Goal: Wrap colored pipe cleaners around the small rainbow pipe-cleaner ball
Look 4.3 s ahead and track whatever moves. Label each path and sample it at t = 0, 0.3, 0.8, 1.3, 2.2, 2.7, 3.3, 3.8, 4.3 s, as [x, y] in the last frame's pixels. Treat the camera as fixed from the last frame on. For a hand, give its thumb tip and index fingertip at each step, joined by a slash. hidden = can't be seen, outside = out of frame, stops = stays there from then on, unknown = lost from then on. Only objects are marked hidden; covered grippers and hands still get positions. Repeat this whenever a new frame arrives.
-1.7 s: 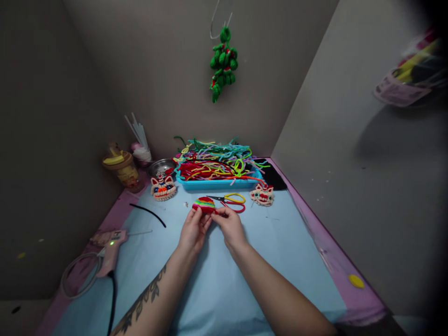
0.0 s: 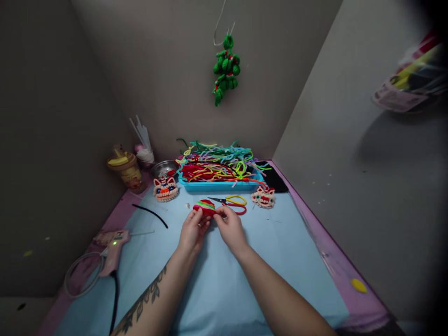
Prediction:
rainbow pipe-cleaner ball: [205, 207] [207, 208] [205, 209] [208, 214] [199, 203] [207, 207] [219, 211] stops
left hand: [204, 208]/[203, 212] [206, 209]/[205, 212] [208, 210]/[207, 216] [210, 211]/[209, 216] [199, 205]/[199, 207] [199, 205]/[203, 204] [214, 215]/[211, 214] stops
right hand: [217, 215]/[215, 215] [216, 215]/[215, 216] [216, 214]/[211, 211] [225, 210]/[222, 211] [213, 214]/[214, 216] [218, 209]/[219, 211] [220, 208]/[226, 198] [217, 215]/[221, 198] [219, 224]/[222, 199]

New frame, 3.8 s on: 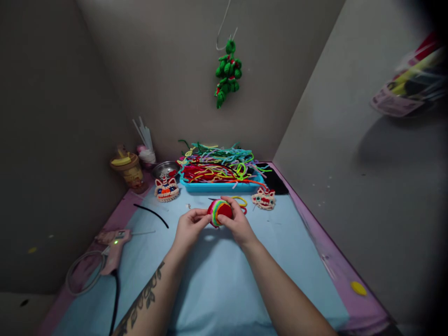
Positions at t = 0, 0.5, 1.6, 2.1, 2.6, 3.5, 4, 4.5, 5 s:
rainbow pipe-cleaner ball: [221, 213] [222, 214] [218, 212] [214, 213] [201, 224] [205, 220] [207, 224] [207, 225] [211, 207]
right hand: [218, 216]/[222, 199] [220, 224]/[223, 200] [219, 228]/[233, 194] [213, 228]/[218, 197] [205, 224]/[206, 207] [223, 208]/[223, 202] [221, 213]/[221, 213] [221, 215]/[217, 216] [223, 215]/[217, 214]

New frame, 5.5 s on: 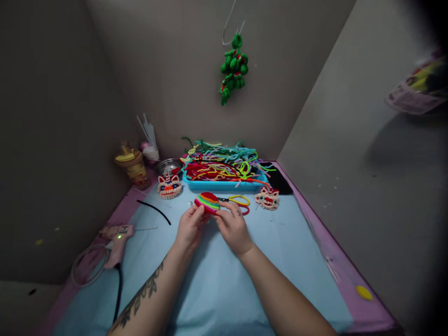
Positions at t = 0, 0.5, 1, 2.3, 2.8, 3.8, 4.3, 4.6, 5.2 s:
rainbow pipe-cleaner ball: [207, 203] [208, 204] [206, 203] [207, 200] [208, 200] [205, 202] [209, 205] [210, 206] [208, 214]
left hand: [205, 206]/[204, 208] [206, 206]/[205, 207] [209, 208]/[209, 208] [201, 205]/[203, 201] [200, 204]/[203, 202] [206, 206]/[205, 206] [215, 213]/[212, 210] stops
right hand: [218, 217]/[212, 213] [220, 213]/[215, 213] [220, 212]/[216, 211] [229, 208]/[227, 204] [218, 219]/[212, 206] [216, 215]/[214, 211] [220, 212]/[216, 215] stops

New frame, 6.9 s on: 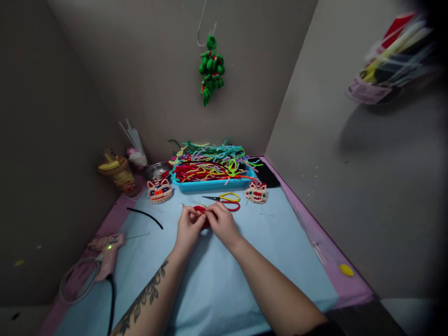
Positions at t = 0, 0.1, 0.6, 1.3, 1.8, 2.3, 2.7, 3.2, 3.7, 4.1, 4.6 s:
rainbow pipe-cleaner ball: [201, 216] [201, 215] [198, 204] [201, 203] [205, 204] [209, 207] [203, 203] [205, 213] [207, 219] [206, 217] [201, 219]
left hand: [207, 214]/[196, 215] [208, 214]/[198, 215] [195, 206]/[197, 204] [195, 206]/[198, 202] [199, 208]/[200, 205] [202, 211]/[204, 207] [197, 210]/[197, 203] [204, 213]/[203, 202] [198, 209]/[207, 203] [195, 208]/[202, 200] [201, 214]/[205, 203]
right hand: [209, 213]/[205, 214] [211, 211]/[206, 213] [210, 214]/[204, 217] [212, 209]/[212, 211] [214, 204]/[217, 206] [217, 208]/[222, 204] [215, 204]/[215, 205] [206, 215]/[206, 218] [199, 222]/[202, 224] [198, 226]/[201, 225] [200, 228]/[201, 227]

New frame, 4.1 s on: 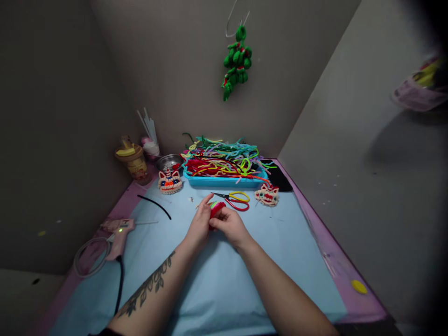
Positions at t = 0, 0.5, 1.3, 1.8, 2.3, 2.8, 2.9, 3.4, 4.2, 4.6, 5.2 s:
left hand: [207, 202]/[213, 195] [213, 209]/[215, 198] [212, 210]/[211, 199] [215, 215]/[214, 201] [212, 212]/[213, 203] [214, 212]/[214, 204] [209, 211]/[214, 203] [214, 226]/[216, 210] [221, 223]/[222, 206] [224, 227]/[224, 208] [224, 225]/[222, 202]
right hand: [208, 220]/[211, 220] [210, 223]/[210, 221] [215, 212]/[216, 218] [214, 214]/[218, 221] [215, 216]/[214, 219] [214, 212]/[216, 220] [216, 211]/[216, 220] [215, 219]/[212, 222] [219, 210]/[223, 217] stops

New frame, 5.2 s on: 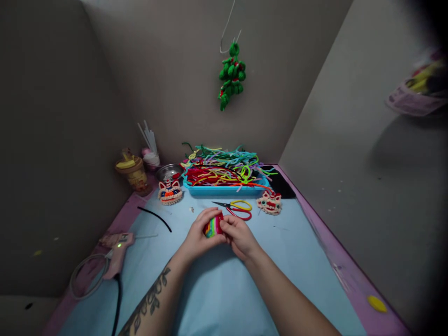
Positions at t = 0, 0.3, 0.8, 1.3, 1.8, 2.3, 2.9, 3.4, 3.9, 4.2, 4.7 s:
left hand: [226, 238]/[223, 213] [227, 243]/[224, 215] [214, 225]/[218, 211] [217, 228]/[219, 212] [210, 220]/[211, 214] [213, 226]/[212, 222] [214, 225]/[214, 219] [213, 223]/[213, 219] [216, 225]/[216, 226] [217, 224]/[217, 228] [212, 222]/[212, 223]
right hand: [219, 221]/[222, 228] [222, 218]/[222, 227] [220, 224]/[220, 232] [218, 223]/[219, 227] [218, 228]/[217, 219] [221, 228]/[219, 223] [222, 222]/[220, 220] [223, 221]/[220, 222] [219, 224]/[216, 223] [221, 222]/[218, 225] [223, 220]/[221, 216]

